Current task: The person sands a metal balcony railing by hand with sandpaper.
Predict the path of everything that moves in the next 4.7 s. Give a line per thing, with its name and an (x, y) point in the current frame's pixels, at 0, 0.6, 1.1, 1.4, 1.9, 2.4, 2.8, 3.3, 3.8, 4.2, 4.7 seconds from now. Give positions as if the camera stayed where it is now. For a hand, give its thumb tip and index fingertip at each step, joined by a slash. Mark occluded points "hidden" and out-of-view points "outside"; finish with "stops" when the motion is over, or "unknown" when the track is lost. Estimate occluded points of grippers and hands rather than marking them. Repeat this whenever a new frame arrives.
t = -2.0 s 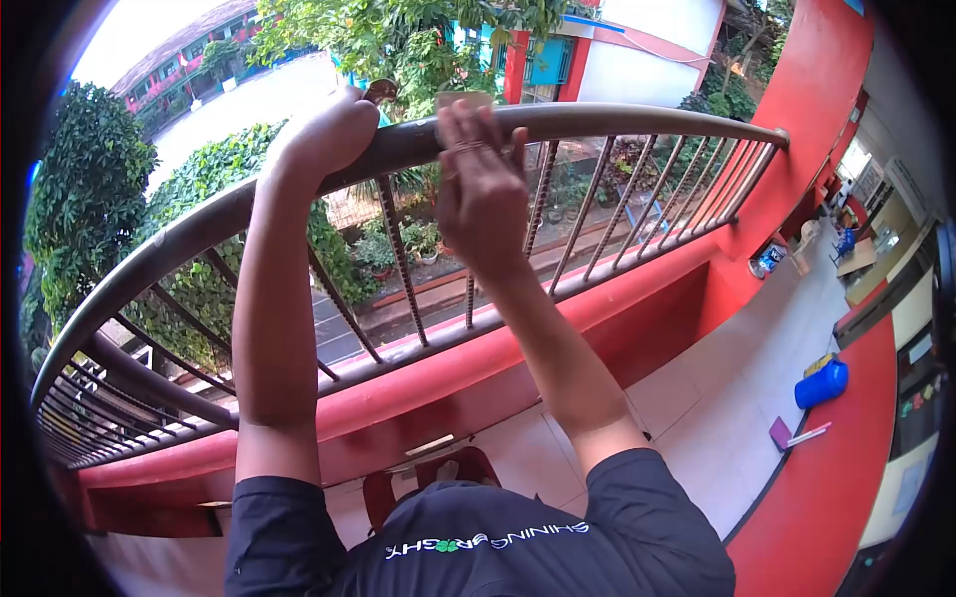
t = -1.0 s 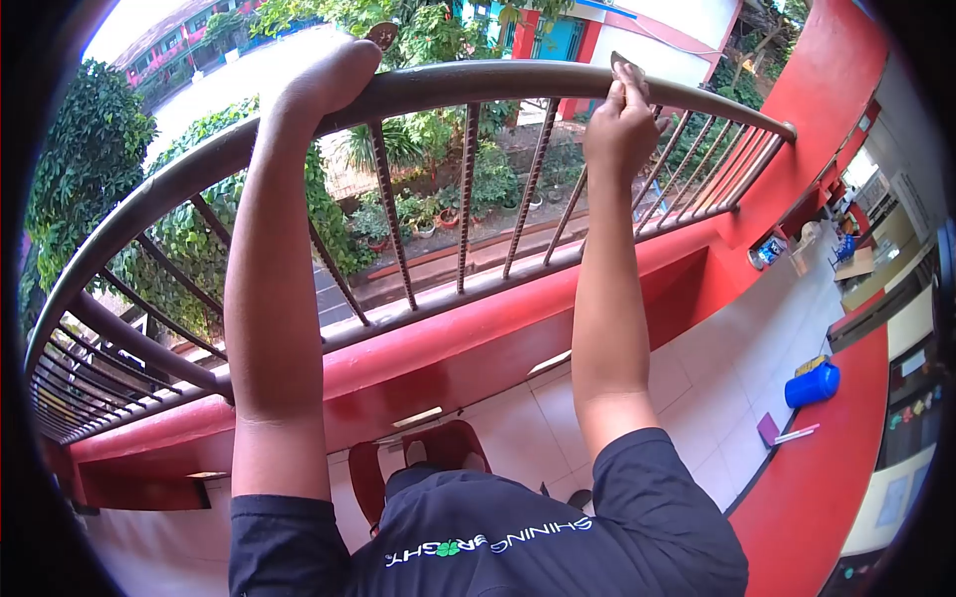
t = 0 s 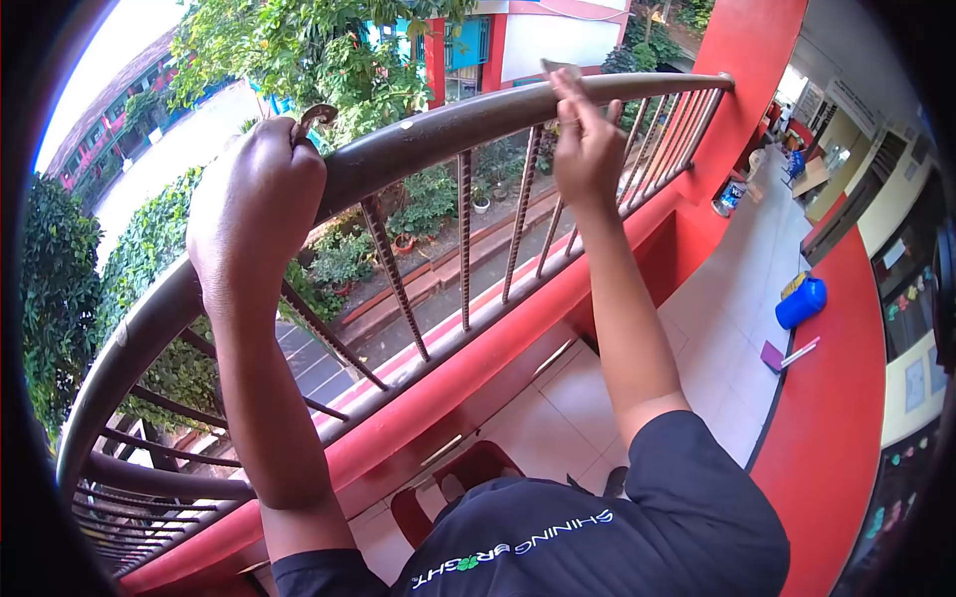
folded reddish-brown sandpaper piece: (312, 119) (319, 120) (327, 122) (322, 121) (311, 119) (320, 120) (319, 115) (309, 116) (297, 99) (672, 327) (505, 434)
reddish-brown sandpaper piece: (560, 72) (506, 79) (611, 79) (592, 69) (664, 168) (529, 75) (615, 77) (439, 102) hidden hidden hidden
left hand: (287, 144)/(286, 148) (298, 137)/(290, 142) (297, 146)/(289, 157) (296, 143)/(289, 154) (294, 137)/(291, 138) (294, 137)/(285, 144) (297, 137)/(289, 146) (293, 139)/(288, 143) (297, 113)/(283, 106) (656, 313)/(649, 306) (508, 433)/(497, 428)
right hand: (565, 100)/(556, 74) (520, 120)/(503, 90) (605, 91)/(594, 72) (600, 85)/(592, 68) (688, 187)/(664, 170) (536, 111)/(529, 80) (596, 84)/(587, 66) (529, 94)/(528, 97) (615, 521)/(628, 506) (639, 503)/(635, 506) (632, 511)/(632, 513)

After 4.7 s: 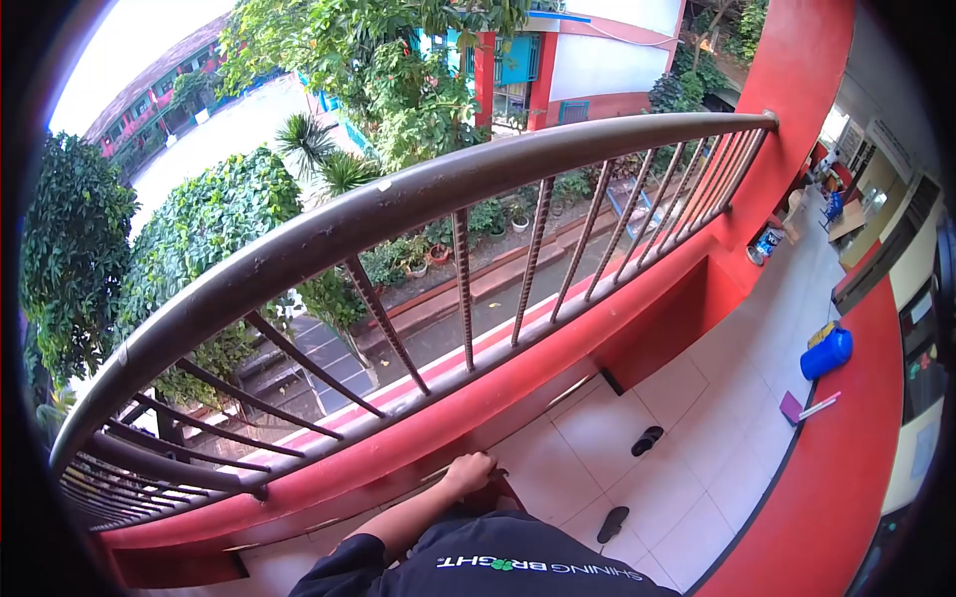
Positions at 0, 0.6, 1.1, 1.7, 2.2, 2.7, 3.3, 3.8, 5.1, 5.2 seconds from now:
folded reddish-brown sandpaper piece: (497, 473) (496, 453) (481, 380) (434, 207) (719, 359) (621, 370) (592, 440) (604, 455) (555, 262) (557, 265)
reddish-brown sandpaper piece: hidden (621, 485) (611, 461) (631, 512) (634, 521) (630, 470) (592, 461) (614, 470) (687, 162) (692, 154)
left hand: (500, 473)/(490, 467) (491, 456)/(488, 442) (484, 380)/(485, 366) (433, 246)/(434, 213) (705, 345)/(703, 347) (608, 378)/(614, 374) (580, 465)/(589, 442) (601, 484)/(604, 467) (555, 256)/(553, 260) (554, 259)/(550, 263)
right hand: (618, 560)/(618, 561) (628, 484)/(625, 479) (617, 460)/(614, 455) (635, 510)/(636, 505) (640, 523)/(640, 517) (641, 473)/(643, 464) (596, 442)/(581, 445) (616, 452)/(614, 451) (677, 153)/(702, 154) (671, 146)/(694, 142)

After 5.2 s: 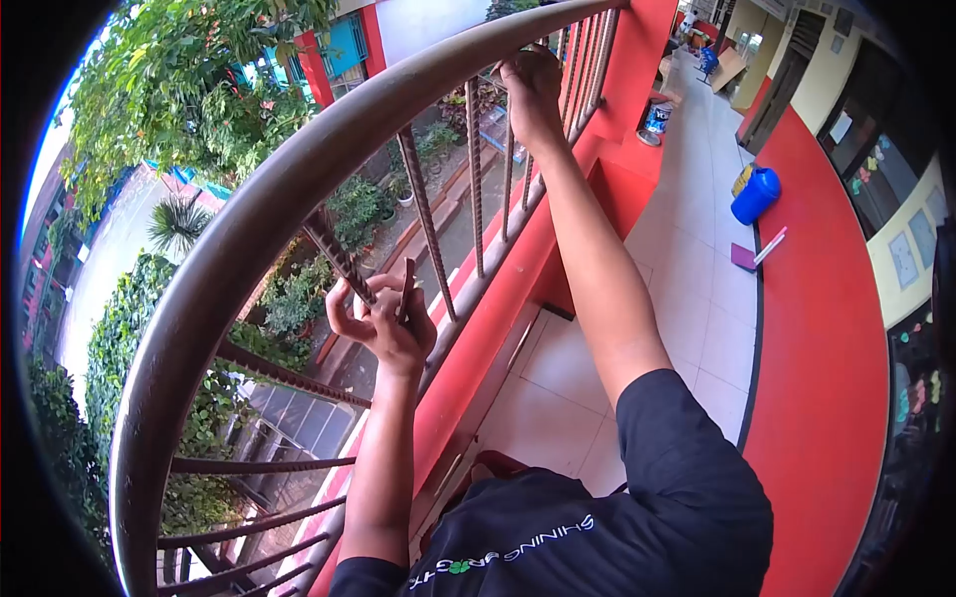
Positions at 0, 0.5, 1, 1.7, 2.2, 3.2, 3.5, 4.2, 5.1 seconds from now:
reddish-brown sandpaper piece: (532, 63) (513, 60) (506, 76) (506, 87) (502, 138) (506, 181) stops
right hand: (500, 65)/(529, 48) (496, 63)/(501, 65) (493, 71)/(493, 74) (488, 87)/(494, 86) (484, 132)/(491, 129) (485, 186)/(490, 181) (485, 189)/(489, 184) (483, 190)/(487, 186) (486, 192)/(499, 185)

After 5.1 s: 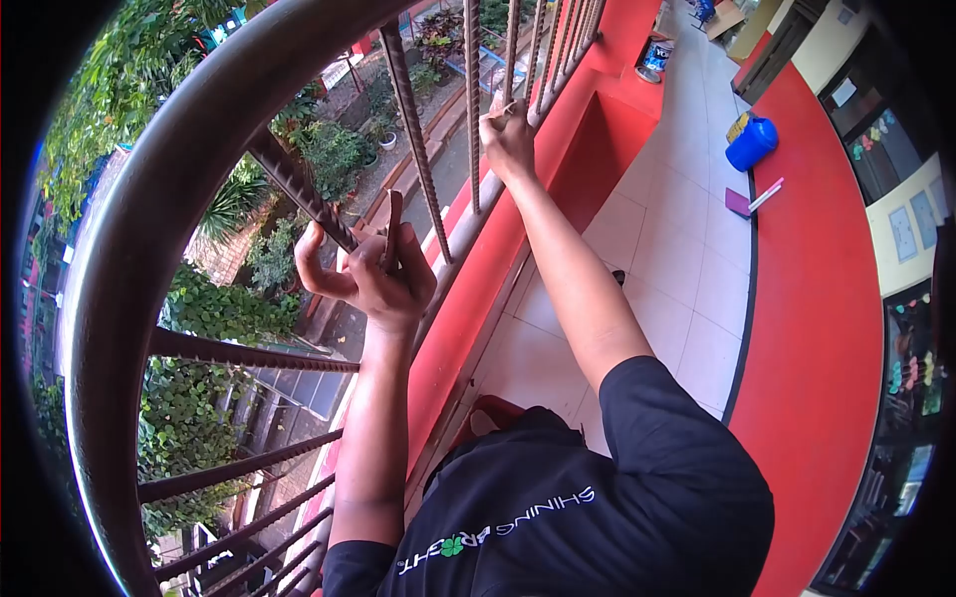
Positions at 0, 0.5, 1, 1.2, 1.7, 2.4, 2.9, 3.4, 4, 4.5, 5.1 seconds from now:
reddish-brown sandpaper piece: (503, 113) (508, 103) (521, 115) (502, 134) (516, 101) (524, 120) (507, 159) (510, 95) (525, 35) (520, 16) outside
right hand: (481, 119)/(495, 111) (516, 102)/(509, 98) (525, 98)/(500, 104) (528, 110)/(500, 116) (504, 122)/(506, 105) (538, 113)/(513, 114) (503, 151)/(499, 149) (494, 120)/(508, 93) (539, 31)/(526, 35) outside/(500, 3) outside

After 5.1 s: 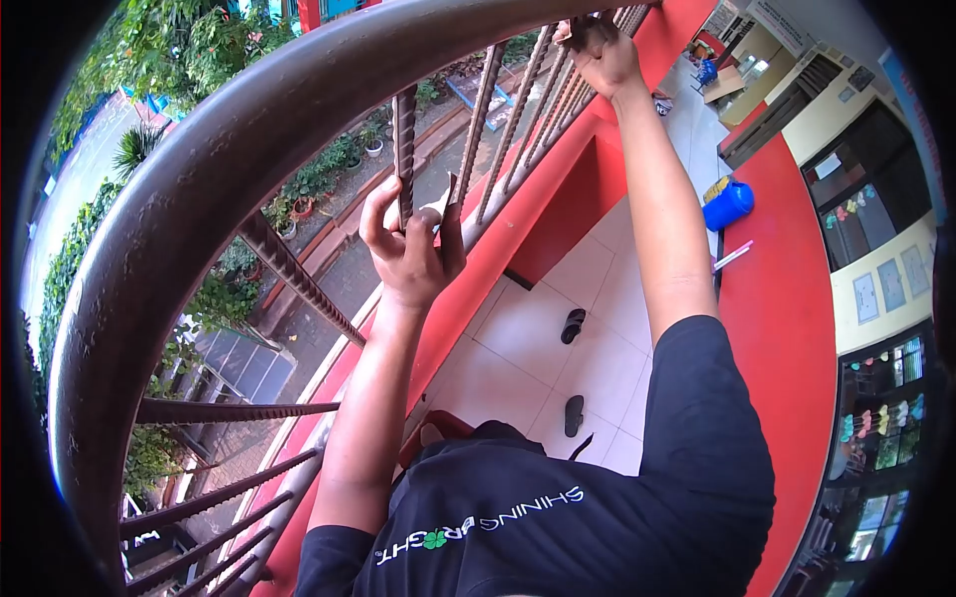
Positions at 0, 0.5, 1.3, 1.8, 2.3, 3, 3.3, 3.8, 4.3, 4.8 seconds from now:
reddish-brown sandpaper piece: (589, 33) (582, 31) (550, 39) (558, 32) (567, 25) (564, 29) (575, 29) stops
right hand: (603, 16)/(565, 24) (580, 32)/(575, 30) (626, 1)/(582, 2) (635, 10)/(580, 9) (622, 16)/outside (596, 20)/(591, 17) (603, 19)/(597, 16) (583, 15)/(579, 8) (589, 12)/(584, 4) (596, 17)/(586, 5)

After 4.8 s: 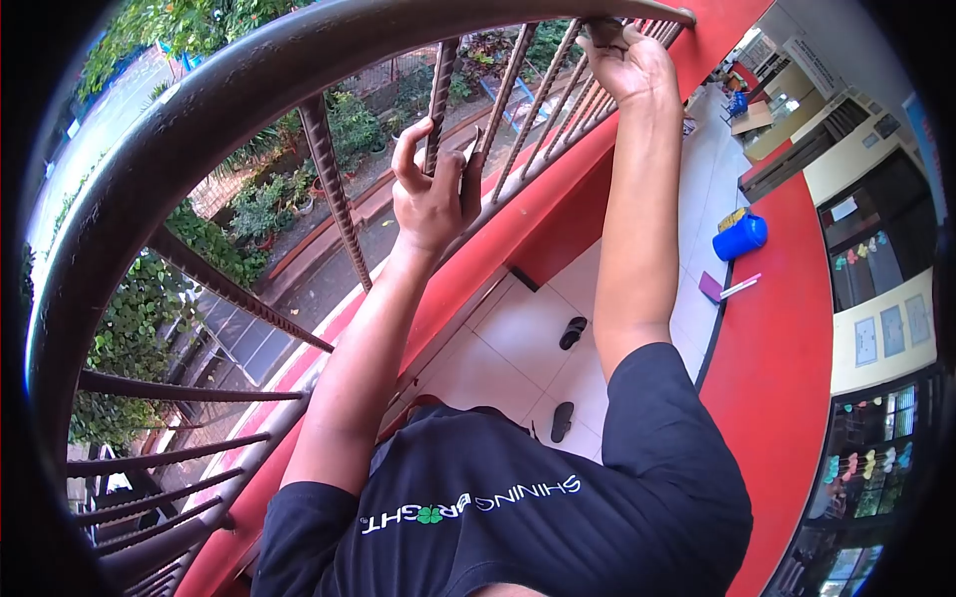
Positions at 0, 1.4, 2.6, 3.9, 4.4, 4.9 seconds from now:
folded reddish-brown sandpaper piece: (472, 157) (473, 156) (518, 214) (554, 75) stops
reddish-brown sandpaper piece: (605, 31) (637, 35) (633, 29) (624, 21) (626, 19) (637, 38)
left hand: (470, 157)/(460, 159) (469, 157)/(462, 159) (519, 205)/(508, 208) (554, 59)/(543, 68) (559, 59)/(553, 67) (563, 59)/(557, 66)
right hand: (621, 24)/(613, 12) (645, 37)/(629, 23) (647, 26)/(638, 11) (636, 10)/outside (627, 20)/(619, 4) (642, 41)/(627, 29)

